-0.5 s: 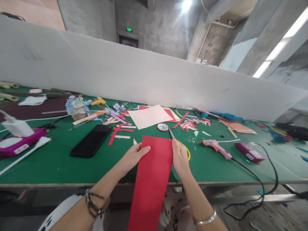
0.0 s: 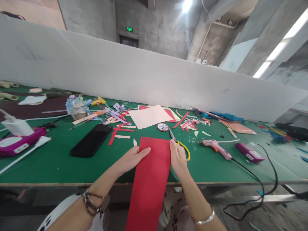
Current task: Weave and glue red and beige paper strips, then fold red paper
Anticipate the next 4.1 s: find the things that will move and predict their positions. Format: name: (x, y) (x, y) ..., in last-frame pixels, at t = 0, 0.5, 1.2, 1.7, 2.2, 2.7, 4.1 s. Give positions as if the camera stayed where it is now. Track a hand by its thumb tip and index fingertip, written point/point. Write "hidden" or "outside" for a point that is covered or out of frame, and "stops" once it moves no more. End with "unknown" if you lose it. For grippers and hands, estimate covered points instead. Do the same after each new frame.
long red paper sheet: (150, 182) (145, 180) (147, 174) (146, 172) (147, 168) (146, 166) (147, 159)
left hand: (151, 148)/(149, 157) (149, 146)/(148, 154) (153, 149)/(150, 156) (152, 146)/(146, 156) (153, 149)/(146, 160) (150, 146)/(147, 155) (149, 146)/(149, 146)
right hand: (172, 140)/(173, 155) (167, 143)/(166, 157) (170, 139)/(173, 152) (165, 142)/(166, 156) (171, 138)/(168, 152) (166, 141)/(166, 156) (164, 143)/(163, 159)

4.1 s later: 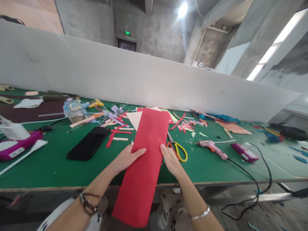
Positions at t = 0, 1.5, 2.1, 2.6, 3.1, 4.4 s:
long red paper sheet: (145, 160) (150, 148) (148, 142) (146, 138) (149, 133) (144, 146)
right hand: (161, 144)/(161, 160) (162, 143)/(160, 156) (159, 146)/(160, 158) (157, 147)/(161, 161) (159, 146)/(163, 159) (156, 147)/(161, 159)

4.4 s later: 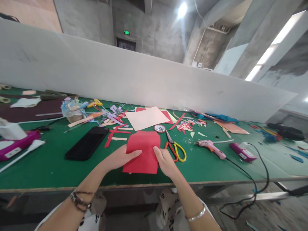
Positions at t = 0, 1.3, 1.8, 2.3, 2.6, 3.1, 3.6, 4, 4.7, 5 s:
long red paper sheet: (142, 146) (137, 141) (139, 145) (136, 150) (134, 148) (138, 149) (138, 154) (138, 161) (138, 163) (139, 169)
left hand: (142, 151)/(143, 150) (137, 142)/(138, 140) (138, 147)/(139, 144) (136, 140)/(137, 139) (132, 137)/(133, 135) (136, 141)/(138, 138) (137, 143)/(139, 140) (137, 144)/(138, 141) (138, 145)/(140, 143) (137, 144)/(140, 144)
right hand: (154, 147)/(160, 159) (150, 150)/(155, 166) (149, 153)/(154, 169) (146, 159)/(156, 171) (146, 170)/(158, 180) (147, 159)/(154, 172) (150, 153)/(156, 167) stops

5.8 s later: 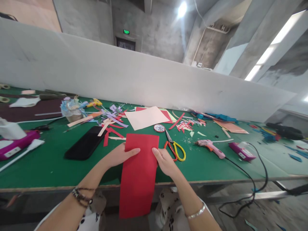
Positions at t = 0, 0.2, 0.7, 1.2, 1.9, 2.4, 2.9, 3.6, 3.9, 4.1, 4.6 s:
long red paper sheet: (139, 173) (139, 174) (140, 177) (140, 179) (141, 180) (151, 177) (153, 173) (137, 162) (138, 160) (138, 159) (135, 164)
left hand: (140, 148)/(141, 146) (137, 146)/(140, 146) (141, 148)/(143, 147) (142, 150)/(143, 153) (137, 146)/(135, 151) (132, 144)/(133, 139) (141, 153)/(139, 159) (126, 144)/(125, 148) (126, 143)/(125, 147) (126, 144)/(126, 146) (134, 147)/(136, 148)
right hand: (152, 148)/(156, 161) (151, 151)/(156, 164) (154, 146)/(155, 156) (156, 144)/(154, 154) (143, 155)/(142, 161) (153, 154)/(150, 158) (147, 155)/(146, 158) (164, 148)/(163, 152) (174, 145)/(173, 149) (174, 143)/(172, 143) (156, 147)/(154, 149)

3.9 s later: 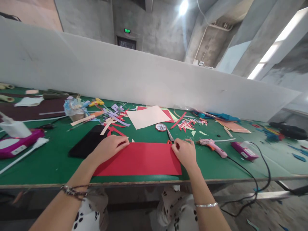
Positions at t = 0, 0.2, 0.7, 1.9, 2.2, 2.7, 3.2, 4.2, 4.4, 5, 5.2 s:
long red paper sheet: (140, 158) (139, 157) (137, 163) (149, 155) (143, 158) (145, 167) (149, 171) (140, 162) (136, 167) (124, 174) (133, 168)
left hand: (128, 142)/(126, 146) (128, 143)/(127, 145) (135, 146)/(137, 147) (102, 135)/(101, 138) (124, 144)/(129, 132) (137, 151)/(136, 155) (143, 150)/(140, 155) (124, 145)/(124, 148) (128, 145)/(130, 143) (141, 152)/(138, 159) (135, 148)/(133, 155)
right hand: (175, 144)/(175, 148) (175, 142)/(173, 142) (157, 146)/(155, 148) (173, 141)/(171, 146) (162, 143)/(161, 147) (156, 149)/(155, 151) (155, 152)/(153, 156) (165, 147)/(163, 144) (158, 148)/(155, 151) (148, 151)/(149, 155) (156, 147)/(156, 151)

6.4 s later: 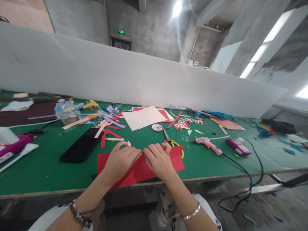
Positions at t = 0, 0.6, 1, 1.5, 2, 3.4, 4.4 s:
long red paper sheet: (141, 167) (133, 162) (126, 155) (119, 169) (133, 160) (136, 172) (127, 168)
left hand: (137, 152)/(138, 156) (130, 149)/(132, 151) (123, 146)/(125, 146) (139, 154)/(140, 155) (118, 142)/(118, 148) (138, 151)/(137, 157) (125, 149)/(125, 152)
right hand: (148, 152)/(146, 153) (160, 146)/(159, 150) (180, 140)/(177, 140) (146, 152)/(146, 155) (160, 145)/(159, 150) (147, 154)/(146, 157) (162, 153)/(156, 151)

